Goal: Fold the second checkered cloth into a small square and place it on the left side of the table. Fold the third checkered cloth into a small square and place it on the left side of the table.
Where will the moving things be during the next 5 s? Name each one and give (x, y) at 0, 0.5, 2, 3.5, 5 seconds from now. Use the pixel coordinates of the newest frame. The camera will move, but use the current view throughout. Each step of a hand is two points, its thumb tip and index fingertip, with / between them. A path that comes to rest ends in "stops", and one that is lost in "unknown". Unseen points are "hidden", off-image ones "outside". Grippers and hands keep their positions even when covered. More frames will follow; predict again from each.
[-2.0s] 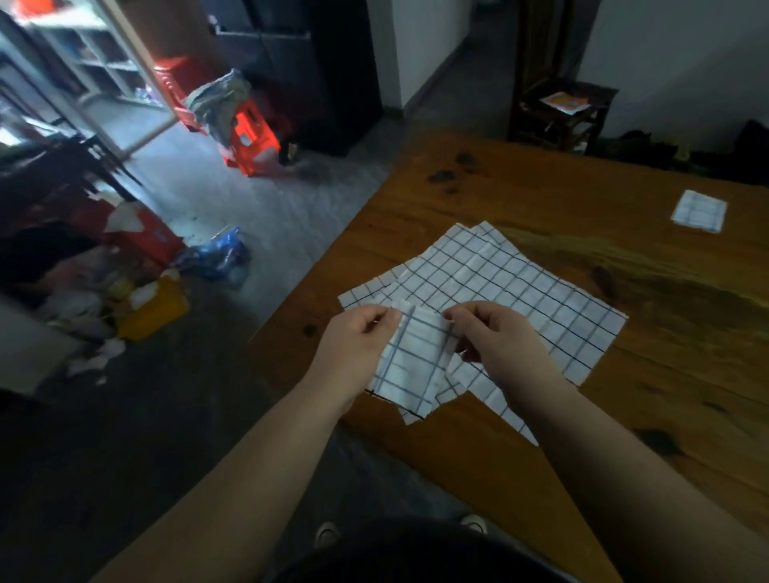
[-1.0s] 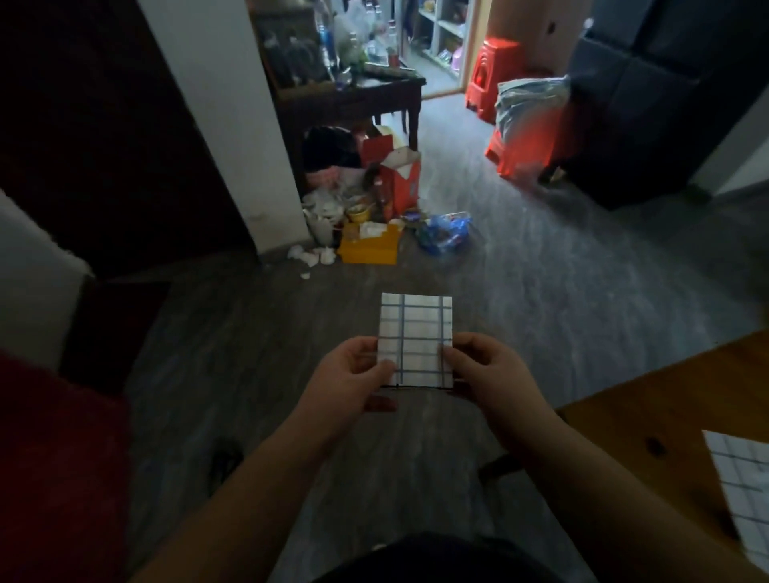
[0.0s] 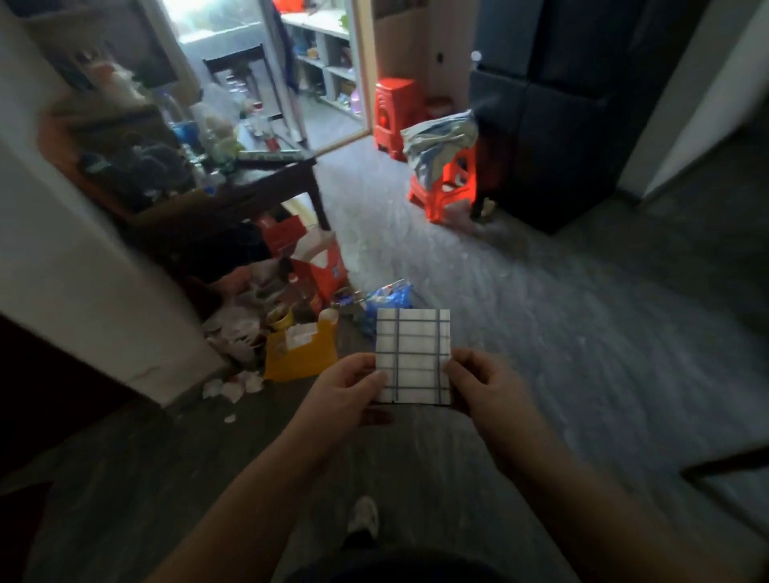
small folded white checkered cloth: (413, 356) (578, 195) outside outside outside
left hand: (384, 372)/(393, 361) (550, 206)/(554, 206) outside outside outside
right hand: (447, 362)/(436, 359) (604, 214)/(595, 210) outside outside outside

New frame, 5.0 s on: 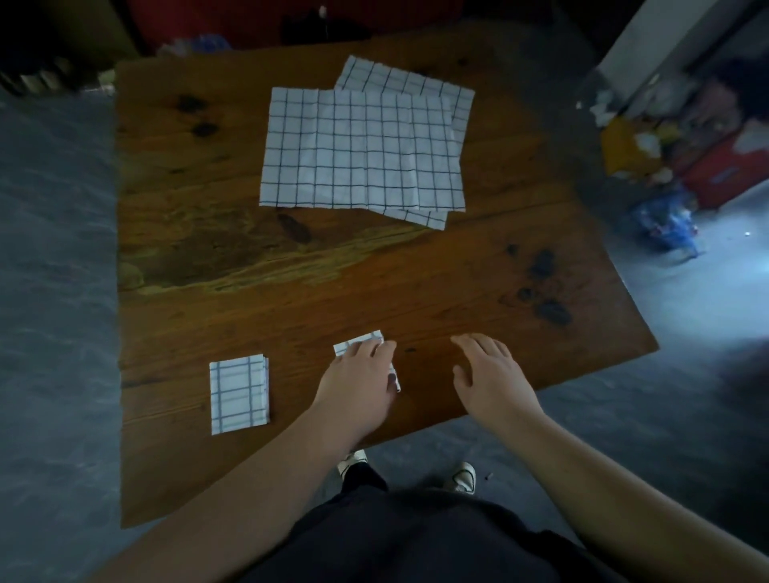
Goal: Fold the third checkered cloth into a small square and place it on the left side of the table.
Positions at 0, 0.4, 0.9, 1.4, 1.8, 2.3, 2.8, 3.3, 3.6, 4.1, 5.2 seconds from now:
left hand: (394, 370)/(395, 331) (571, 335)/(567, 288) outside outside outside outside outside outside outside outside (388, 5)/(391, 29)
right hand: (457, 362)/(455, 330) (622, 353)/(632, 314) outside outside outside outside outside outside outside outside outside

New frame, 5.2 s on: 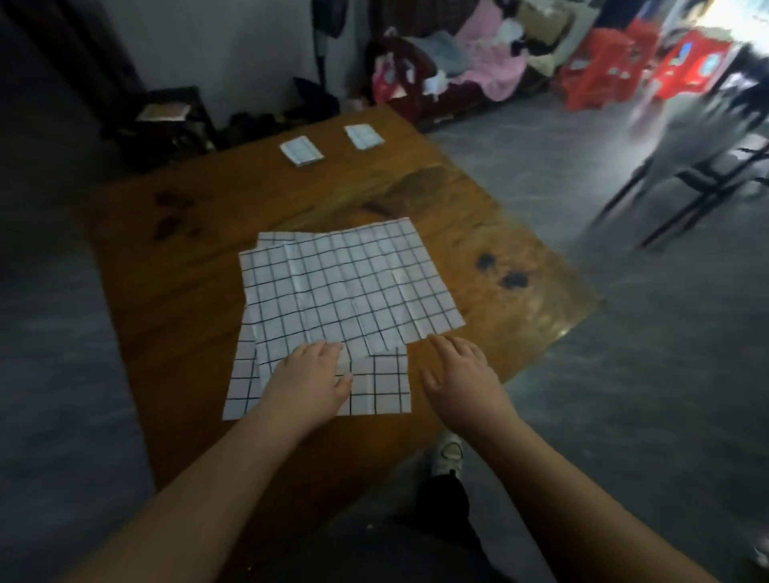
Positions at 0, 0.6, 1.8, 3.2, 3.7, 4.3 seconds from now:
white checkered cloth: (348, 295) (336, 317) (354, 339) (365, 349) (360, 364) (361, 358)
left hand: (351, 368)/(338, 332) (403, 336)/(386, 323) (419, 466)/(394, 422) (343, 372)/(348, 373) (305, 327)/(302, 330) (376, 369)/(360, 342)
right hand: (422, 364)/(433, 328) (433, 295)/(420, 279) (457, 409)/(433, 387) (461, 300)/(456, 301) (404, 268)/(407, 275) (423, 332)/(404, 318)

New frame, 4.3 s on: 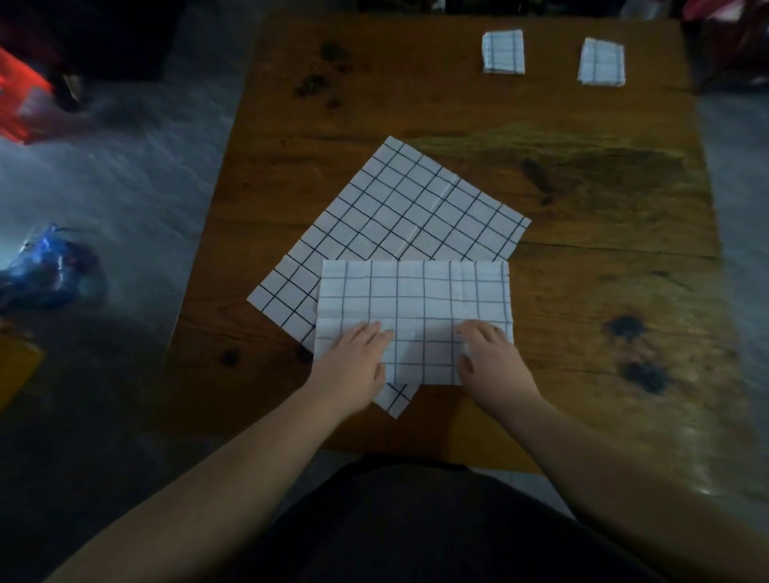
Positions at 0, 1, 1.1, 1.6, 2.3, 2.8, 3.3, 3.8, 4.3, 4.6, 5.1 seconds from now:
white checkered cloth: (415, 319) (407, 323) (408, 323) (409, 323) (409, 324) (452, 323) (534, 323) (530, 325) (526, 323) (531, 321) (550, 335)
left hand: (384, 359)/(391, 320) (335, 419)/(329, 372) (330, 420)/(321, 373) (397, 429)/(398, 379) (347, 412)/(347, 368) (465, 418)/(472, 376) (482, 378)/(491, 353) (520, 438)/(516, 392) (496, 424)/(498, 385) (526, 442)/(521, 382) (498, 416)/(504, 398)
right hand: (464, 356)/(456, 326) (472, 417)/(486, 376) (479, 416)/(498, 378) (412, 424)/(411, 380) (488, 398)/(490, 365) (534, 425)/(521, 384) (519, 457)/(498, 421) (613, 392)/(608, 360) (593, 401)/(600, 381) (586, 397)/(580, 395) (623, 408)/(624, 384)

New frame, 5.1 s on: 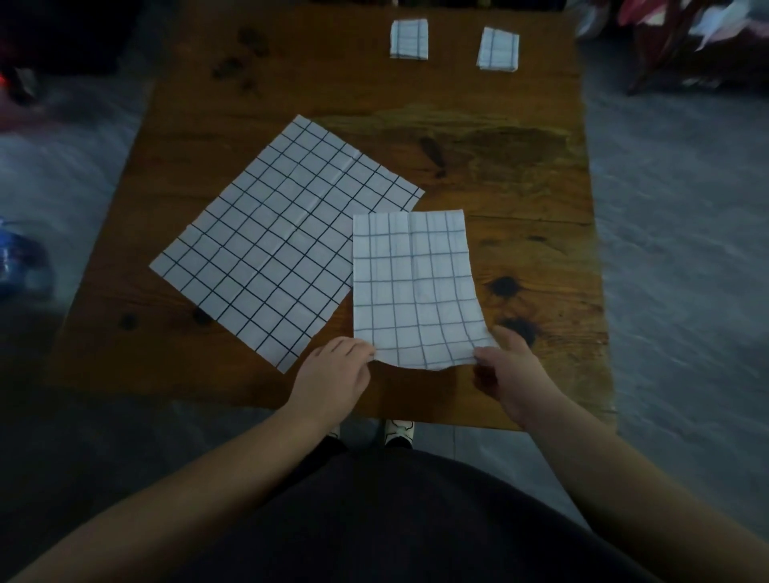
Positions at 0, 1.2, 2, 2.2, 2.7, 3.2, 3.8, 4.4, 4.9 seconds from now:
white checkered cloth: (416, 288) (404, 267) (413, 273) (411, 273) (406, 283) stops
left hand: (364, 363)/(375, 348) (362, 236)/(357, 245) (357, 308)/(351, 301) (358, 305)/(353, 301) (342, 306)/(340, 307) (399, 357)/(404, 315) (362, 360)/(354, 319) (377, 357)/(377, 315) (352, 327)/(350, 302)
right hand: (476, 352)/(487, 334) (462, 241)/(458, 242) (463, 313)/(471, 310) (465, 304)/(467, 304) (466, 309)/(471, 315) (414, 354)/(407, 315) (456, 359)/(466, 322) (436, 358)/(441, 320) (448, 322)/(448, 298)

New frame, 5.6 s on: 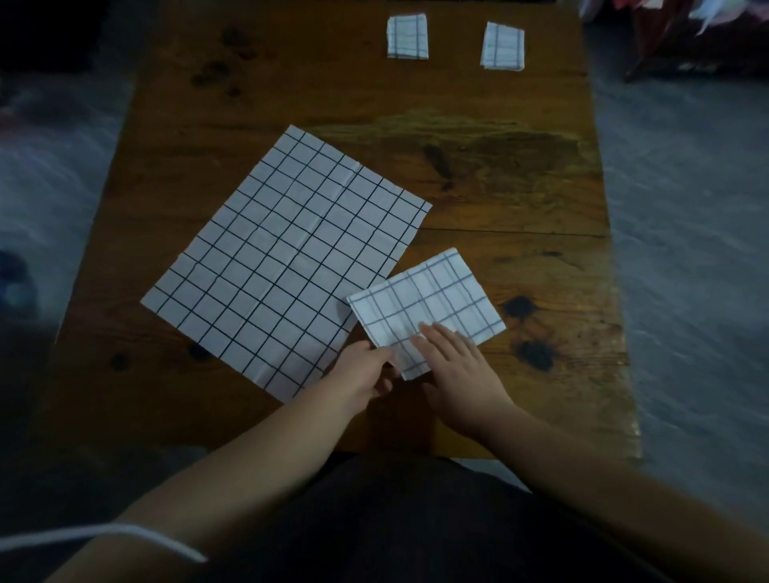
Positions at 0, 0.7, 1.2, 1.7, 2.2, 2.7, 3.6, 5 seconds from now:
white checkered cloth: (427, 313) (451, 338) (465, 341) (463, 338) (460, 336) (460, 332) stops
left hand: (393, 352)/(393, 350) (405, 385)/(408, 378) (422, 368)/(427, 342) (416, 347)/(409, 343) (414, 345)/(402, 346) (450, 396)/(457, 350) (460, 394)/(459, 347) (434, 382)/(454, 350)
right hand: (425, 377)/(414, 328) (473, 395)/(456, 372) (503, 387)/(488, 379) (512, 333)/(515, 321) (489, 394)/(476, 368) (471, 398)/(470, 356) (464, 394)/(464, 350) (497, 343)/(505, 336)

